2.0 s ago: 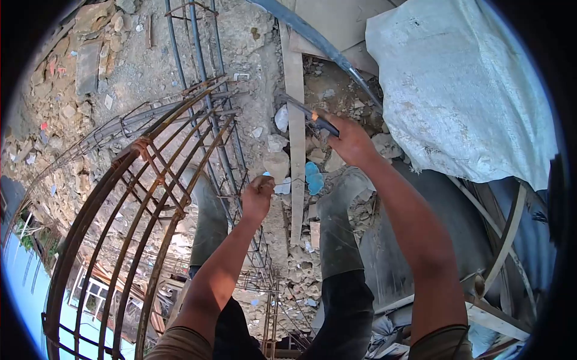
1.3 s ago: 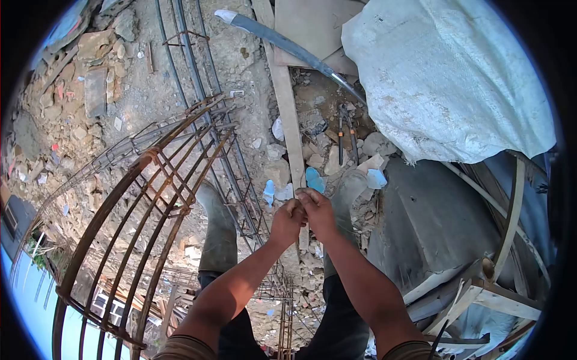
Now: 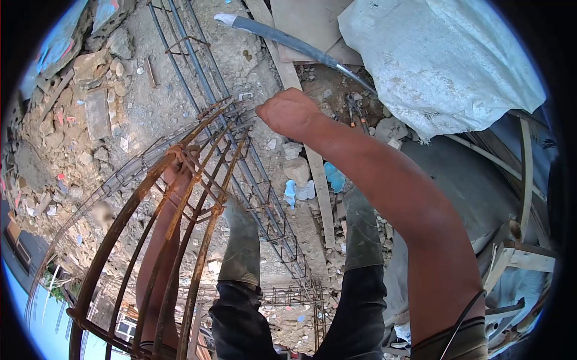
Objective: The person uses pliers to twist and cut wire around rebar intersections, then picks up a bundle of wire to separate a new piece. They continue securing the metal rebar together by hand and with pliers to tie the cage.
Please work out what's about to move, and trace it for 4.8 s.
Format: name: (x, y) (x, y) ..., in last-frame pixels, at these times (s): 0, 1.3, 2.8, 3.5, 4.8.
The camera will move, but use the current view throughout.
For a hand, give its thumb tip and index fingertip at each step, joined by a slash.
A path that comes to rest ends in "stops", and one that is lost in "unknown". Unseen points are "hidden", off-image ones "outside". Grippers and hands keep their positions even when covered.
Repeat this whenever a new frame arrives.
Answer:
thin piece of tie wire: (249, 112) (240, 124) (238, 127) (256, 133) (234, 125)
left hand: (180, 151)/(186, 150) (195, 133)/(200, 133) (190, 136)/(195, 137) (252, 133)/(251, 124) (251, 127)/(244, 121)
right hand: (274, 116)/(274, 117) (256, 132)/(250, 124) (246, 132)/(251, 129) (268, 134)/(272, 129) (232, 123)/(234, 118)

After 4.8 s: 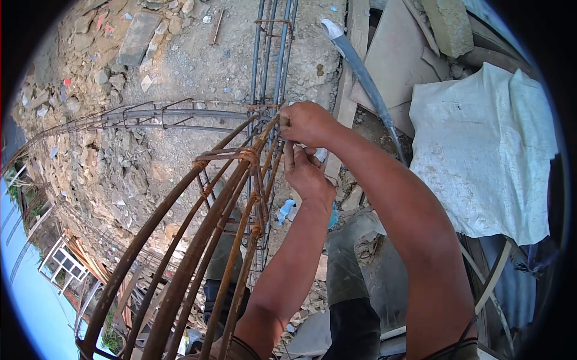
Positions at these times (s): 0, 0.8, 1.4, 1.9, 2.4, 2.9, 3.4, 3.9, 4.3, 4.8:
pliers with black and orange handles: hidden hidden (384, 167) (379, 171) (316, 99) (367, 56) (322, 150) (325, 152) (322, 158) (324, 159)
thin piece of tie wire: (283, 137) (288, 140) (299, 144) (295, 143) (292, 143) (292, 144) (288, 144) (288, 143) (285, 142) (283, 142)
left hand: (300, 148)/(293, 137) (299, 146)/(306, 141) (298, 156)/(303, 148) (298, 156)/(304, 147) (296, 159)/(300, 148) (296, 160)/(299, 148) (292, 161)/(299, 148) (294, 160)/(298, 148) (297, 166)/(293, 150) (292, 163)/(298, 154)
right hand: (284, 134)/(286, 129) (294, 135)/(291, 134) (370, 167)/(382, 164) (373, 182)/(376, 173) (320, 126)/(316, 86) (359, 54)/(346, 31) (331, 162)/(307, 143) (331, 166)/(309, 148) (325, 165)/(306, 149) (320, 170)/(307, 157)

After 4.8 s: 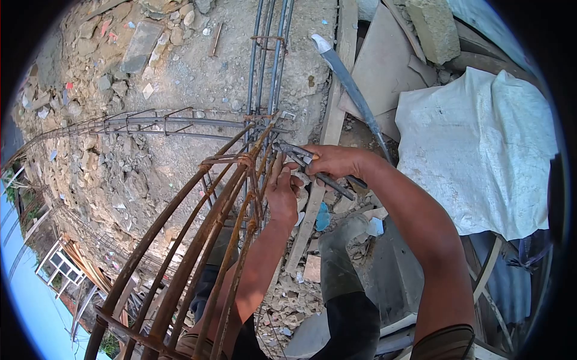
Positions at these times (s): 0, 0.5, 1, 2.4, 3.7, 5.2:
pliers with black and orange handles: (313, 164) (310, 167) (310, 172) (308, 165) (308, 166) (345, 317)
thin piece of tie wire: (276, 148) hidden hidden hidden hidden outside
left hand: (284, 167)/(289, 159) (305, 143)/(309, 153) (303, 144)/(307, 156) (305, 149)/(315, 158) (306, 147)/(311, 156) outside
right hand: (309, 173)/(298, 162) (318, 183)/(333, 160) (327, 190)/(347, 160) (324, 186)/(331, 177) (325, 194)/(336, 183) outside/(358, 354)

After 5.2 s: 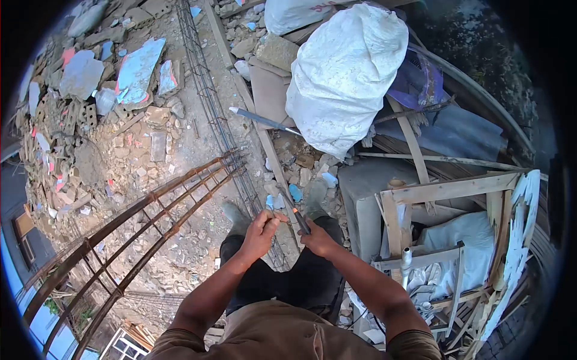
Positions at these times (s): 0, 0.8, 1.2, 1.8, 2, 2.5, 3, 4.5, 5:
pliers with black and orange handles: (295, 211) (266, 252) (201, 280) (229, 264) (258, 262) (282, 204) (295, 173) stops
thin piece of tie wire: (279, 216) (163, 272) (174, 296) (180, 310) (223, 285) (255, 222) (272, 191) (249, 156) (245, 157)
left hand: (275, 217)/(276, 219) (163, 279)/(166, 280) (177, 304)/(175, 299) (176, 310)/(182, 312) (217, 284)/(213, 283) (238, 202)/(243, 205) (271, 194)/(271, 194) (226, 180)/(228, 180) (227, 171)/(228, 171)
right hand: (300, 236)/(304, 221) (275, 307)/(274, 289) (177, 318)/(169, 308) (216, 309)/(216, 302) (250, 302)/(255, 292) (301, 197)/(307, 189) (273, 189)/(270, 192) (258, 158)/(258, 159) (252, 158)/(252, 158)

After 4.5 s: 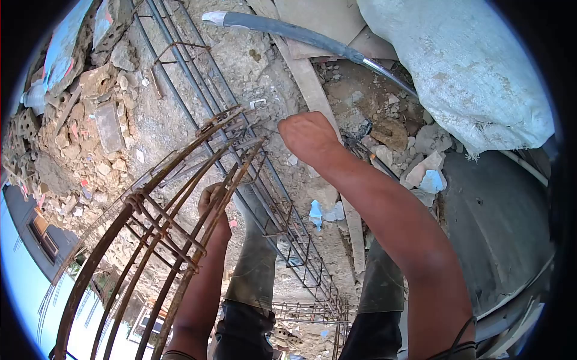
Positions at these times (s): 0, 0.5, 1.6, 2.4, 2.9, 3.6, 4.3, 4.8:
thin piece of tie wire: (269, 129) (260, 128) (257, 122) (253, 124) (262, 129) (269, 122) (268, 120) (257, 124)
left hand: (220, 188)/(224, 186) (222, 164)/(225, 161) (207, 115)/(209, 111) (209, 123)/(222, 112) (183, 140)/(178, 117) (261, 111)/(255, 112) (249, 115)/(243, 115) (252, 116)/(245, 112)
right hand: (293, 133)/(293, 135) (277, 130)/(278, 130) (275, 128)/(274, 125) (268, 131)/(271, 128) (276, 140)/(277, 136) (282, 137)/(276, 132) (280, 132)/(276, 132) (259, 133)/(257, 135)

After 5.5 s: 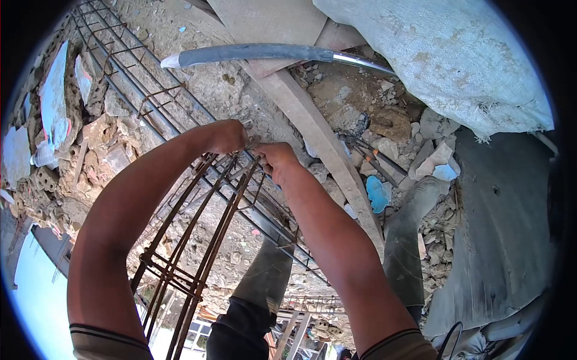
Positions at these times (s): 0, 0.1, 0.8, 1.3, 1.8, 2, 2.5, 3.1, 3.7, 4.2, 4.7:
pliers with black and orange handles: (371, 156) (371, 156) (371, 156) (371, 156) (371, 156) (377, 155) (328, 175) (289, 164) (282, 160) (283, 154) (273, 170)
left hand: (238, 144)/(233, 145) (238, 147)/(235, 148) (233, 147)/(242, 148) (233, 147)/(235, 147) (233, 151)/(243, 148) (232, 150)/(242, 147) (231, 150)/(243, 149) (230, 147)/(242, 148) (226, 143)/(237, 147) (226, 135)/(224, 131) (209, 128)/(198, 121)
right hand: (253, 147)/(253, 149) (253, 147)/(254, 148) (246, 148)/(251, 148) (256, 152)/(256, 146) (385, 171)/(377, 147) (384, 184)/(388, 156) (337, 195)/(330, 168) (296, 175)/(290, 154) (302, 165)/(297, 141) (308, 170)/(294, 143) (291, 193)/(277, 169)

